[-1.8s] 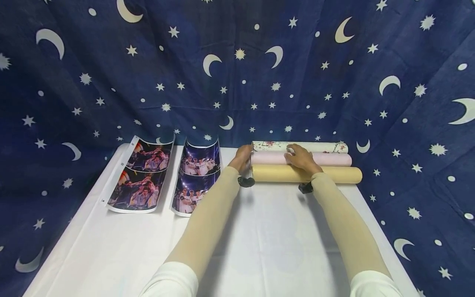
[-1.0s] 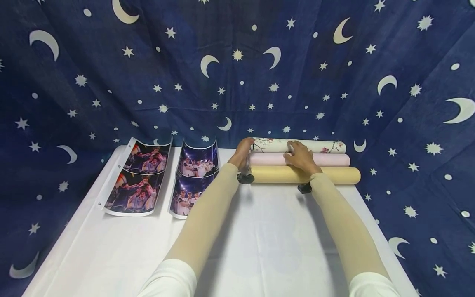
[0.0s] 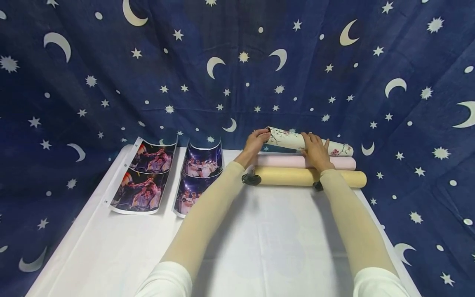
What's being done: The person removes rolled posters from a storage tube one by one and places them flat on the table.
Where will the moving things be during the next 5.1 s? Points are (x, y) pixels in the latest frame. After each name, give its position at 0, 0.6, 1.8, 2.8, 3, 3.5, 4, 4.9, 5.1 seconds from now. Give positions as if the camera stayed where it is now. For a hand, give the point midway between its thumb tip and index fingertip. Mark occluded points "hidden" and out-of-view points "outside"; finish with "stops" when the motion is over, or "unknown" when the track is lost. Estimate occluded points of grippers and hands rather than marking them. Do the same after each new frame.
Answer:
white floral poster tube: (307, 144) (307, 140) (305, 156) (294, 181) (290, 187) (285, 194) stops
left hand: (271, 131) (262, 133) (249, 151) (232, 177) (230, 182) (225, 187) stops
right hand: (304, 142) (299, 140) (293, 157) (279, 182) (276, 188) (272, 195) (265, 195) (251, 193) (252, 194)

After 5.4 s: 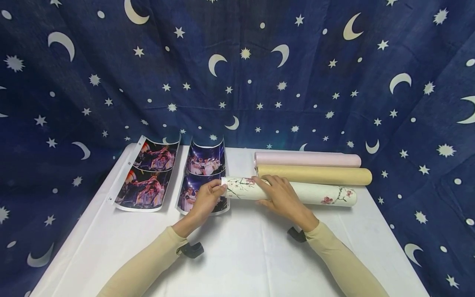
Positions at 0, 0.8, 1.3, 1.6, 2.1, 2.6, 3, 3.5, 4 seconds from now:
white floral poster tube: (291, 191) (296, 191) (300, 191) (302, 191) (306, 189) (309, 187) (312, 185) (316, 185) (320, 186)
World Champions poster: (224, 186) (224, 185) (223, 185) (222, 185) (222, 184) (221, 182) (221, 180) stops
left hand: (228, 187) (222, 185) (218, 184) (215, 183) (211, 182) (206, 180) (202, 178) (197, 175) (190, 173)
right hand: (256, 191) (261, 190) (264, 190) (265, 189) (268, 189) (272, 186) (274, 184) (278, 183) (283, 183)

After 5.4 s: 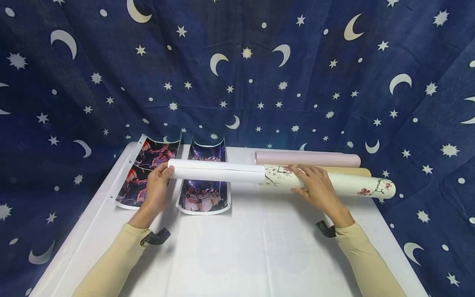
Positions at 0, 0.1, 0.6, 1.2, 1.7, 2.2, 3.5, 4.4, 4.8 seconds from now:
white floral poster tube: (329, 182) (330, 182) (334, 186) (325, 194) (323, 192) (320, 187) (314, 172) stops
World Champions poster: (217, 172) (217, 171) (208, 161) (205, 156) (206, 155) (207, 155) (205, 155) (216, 163) (227, 170)
yellow poster tube: (327, 169) (327, 169) (327, 169) (327, 169) (327, 169) (314, 170) (309, 157) stops
pink poster tube: (307, 158) (307, 158) (307, 158) (307, 158) (307, 158) (308, 157) (304, 146) stops
left hand: (174, 165) (172, 165) (157, 162) (154, 159) (155, 158) (156, 158) (155, 160) (166, 164) (176, 166)
right hand: (294, 179) (294, 178) (300, 180) (293, 192) (289, 191) (286, 187) (282, 173) (293, 162) (284, 169)

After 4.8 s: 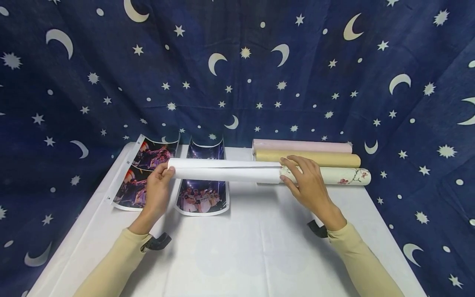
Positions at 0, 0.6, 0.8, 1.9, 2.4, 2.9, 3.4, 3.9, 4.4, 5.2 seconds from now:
World Champions poster: (226, 170) (234, 179) (235, 181) (237, 190) (242, 193) (239, 194) (239, 182) (237, 173) (234, 169) (234, 170)
left hand: (174, 166) (186, 171) (189, 172) (194, 173) (197, 175) (194, 172) (196, 165) (221, 173) (218, 168) (206, 171)
right hand: (283, 169) (264, 184) (263, 186) (262, 191) (270, 187) (271, 186) (270, 182) (265, 178) (264, 179) (271, 180)

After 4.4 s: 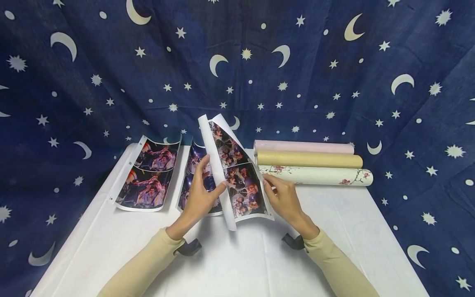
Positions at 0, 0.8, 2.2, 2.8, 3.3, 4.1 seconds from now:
World Champions poster: (235, 169) (235, 170) (239, 179) (240, 179) (241, 179) (238, 175)
left hand: (219, 169) (207, 171) (209, 178) stops
right hand: (265, 180) (272, 180) (269, 179) (272, 178) (273, 180) (281, 172)

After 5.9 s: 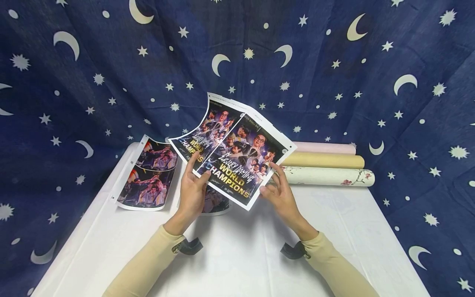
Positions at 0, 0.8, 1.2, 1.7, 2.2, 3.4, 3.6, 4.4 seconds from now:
World Champions poster: (226, 147) (238, 153) (244, 156) (247, 170) (257, 179) (279, 186) (284, 191) (301, 205)
left hand: (204, 161) (206, 166) (190, 160) (200, 168) (207, 177) (228, 185) (235, 189) (258, 205)
right hand: (268, 176) (280, 172) (293, 174) (302, 180) (312, 184) (330, 194) (332, 196) (342, 205)

